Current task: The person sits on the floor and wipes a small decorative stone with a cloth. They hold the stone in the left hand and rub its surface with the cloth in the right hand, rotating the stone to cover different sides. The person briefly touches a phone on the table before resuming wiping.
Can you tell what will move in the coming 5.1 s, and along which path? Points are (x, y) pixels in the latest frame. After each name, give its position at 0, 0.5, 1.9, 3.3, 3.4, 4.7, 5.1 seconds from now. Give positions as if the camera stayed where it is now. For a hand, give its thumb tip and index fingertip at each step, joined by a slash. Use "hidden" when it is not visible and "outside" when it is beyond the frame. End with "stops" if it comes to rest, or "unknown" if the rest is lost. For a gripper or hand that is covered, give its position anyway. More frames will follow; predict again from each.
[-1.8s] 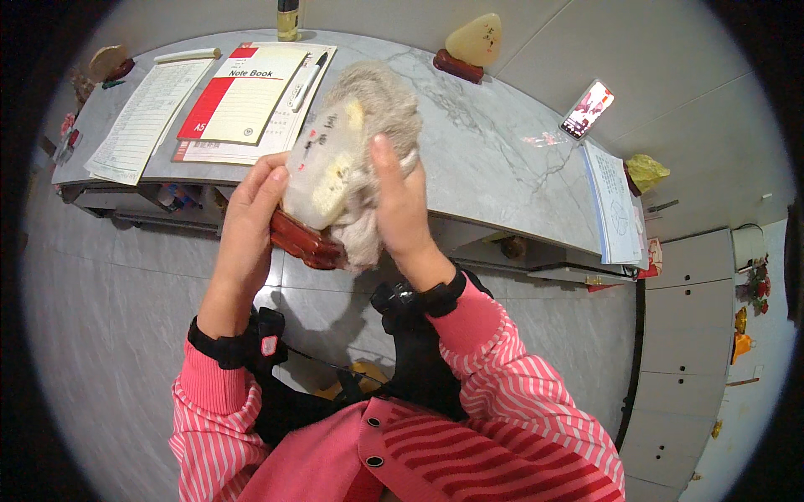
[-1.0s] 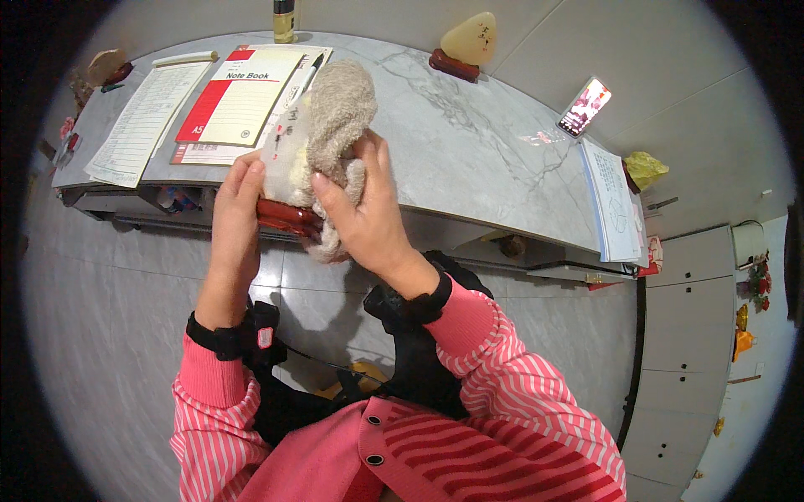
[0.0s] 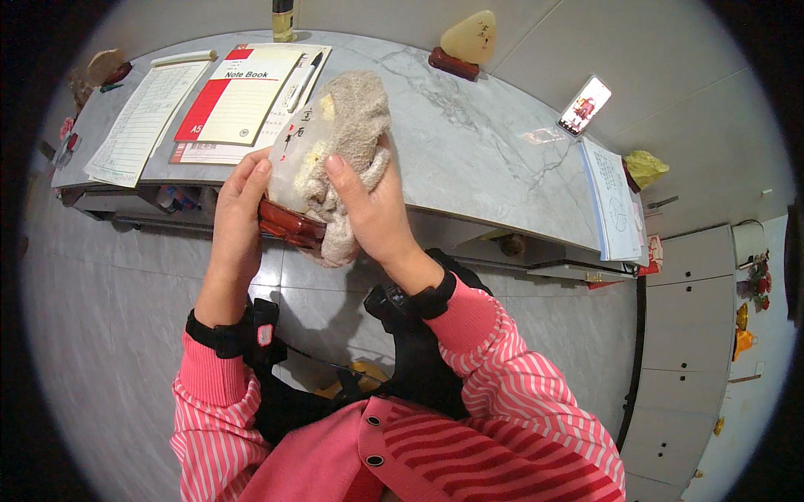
white inscribed stone on wooden base: (299, 172) (299, 169) (271, 154) (287, 160) (295, 163) (318, 199) (323, 185)
beige cloth: (356, 144) (357, 141) (315, 141) (338, 167) (351, 164) (350, 130) (369, 161)
left hand: (264, 160)/(285, 150) (265, 159)/(285, 149) (242, 159)/(252, 146) (248, 151)/(267, 134) (257, 155)/(274, 137) (292, 187)/(294, 170) (281, 169)/(299, 159)
right hand: (331, 160)/(351, 121) (324, 169)/(351, 125) (303, 205)/(313, 151) (325, 181)/(322, 146) (337, 172)/(330, 144) (349, 154)/(360, 120) (390, 124)/(347, 118)

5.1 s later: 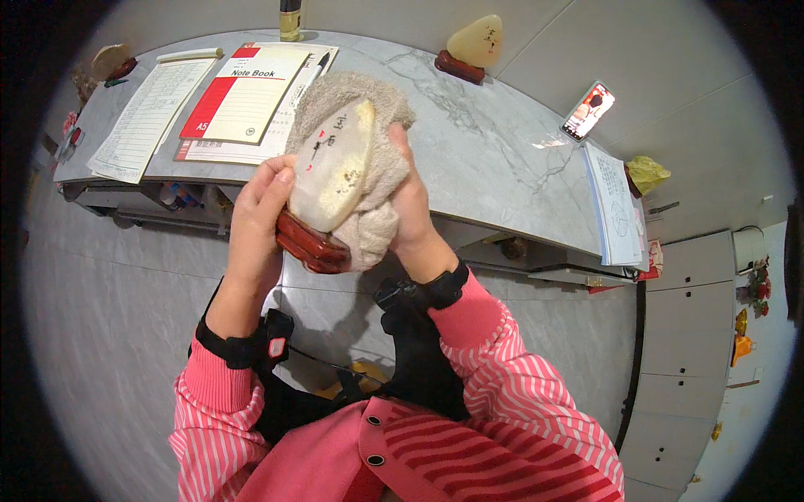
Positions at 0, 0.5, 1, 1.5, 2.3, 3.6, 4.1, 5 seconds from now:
white inscribed stone on wooden base: (328, 186) (311, 171) (321, 161) (342, 186) (308, 163) (280, 168) (294, 164) (318, 155)
beige cloth: (374, 163) (361, 169) (368, 148) (379, 152) (354, 143) (318, 145) (341, 140) (335, 187)
left hand: (287, 169)/(304, 160) (289, 162)/(290, 153) (337, 201)/(309, 151) (344, 223)/(343, 179) (312, 179)/(326, 172) (258, 160)/(297, 181) (265, 161)/(308, 172) (307, 181)/(301, 134)
right hand: (396, 127)/(353, 119) (344, 164)/(336, 146) (342, 164)/(357, 131) (390, 135)/(379, 116) (346, 157)/(363, 119) (319, 202)/(323, 162) (336, 192)/(344, 157) (323, 211)/(330, 176)

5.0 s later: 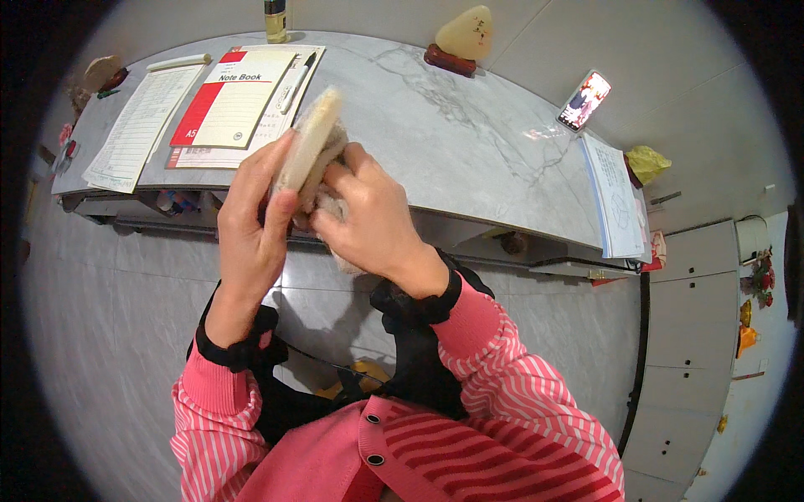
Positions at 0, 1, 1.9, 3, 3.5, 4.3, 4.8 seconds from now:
white inscribed stone on wooden base: (305, 157) (325, 162) (305, 163) (328, 169) (344, 173) (287, 176) (241, 195)
beige cloth: (327, 188) (364, 145) (343, 147) (366, 152) (363, 218) (346, 195) (297, 212)
left hand: (296, 185)/(288, 137) (306, 192)/(312, 160) (287, 184)/(305, 168) (308, 198)/(315, 163) (314, 206)/(312, 156) (274, 217)/(268, 180) (222, 234)/(216, 183)
right hand: (315, 214)/(320, 177) (359, 163)/(372, 123) (342, 177)/(352, 139) (337, 172)/(362, 130) (333, 185)/(340, 154) (314, 197)/(308, 154) (257, 237)/(249, 187)

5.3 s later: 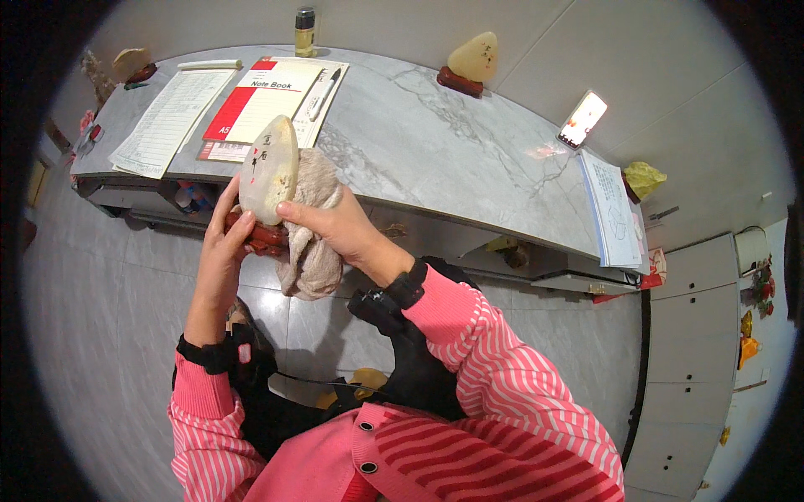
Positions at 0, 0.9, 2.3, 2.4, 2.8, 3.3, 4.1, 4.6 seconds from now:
white inscribed stone on wooden base: (268, 183) (302, 176) (263, 201) (272, 200) (305, 205) (293, 188) (305, 174) (294, 176)
beige cloth: (314, 213) (342, 211) (301, 163) (312, 155) (345, 167) (337, 197) (348, 178) (332, 183)
left hand: (247, 212)/(244, 178) (284, 199)/(276, 166) (264, 204)/(261, 187) (273, 211)/(269, 191) (279, 215)/(284, 198) (258, 195)/(262, 172) (311, 231)/(277, 160) (309, 231)/(271, 162)
right hand: (279, 208)/(280, 179) (314, 200)/(315, 171) (287, 226)/(301, 159) (294, 215)/(319, 144) (345, 166)/(346, 133) (295, 217)/(298, 180) (306, 198)/(314, 174) (298, 224)/(315, 164)

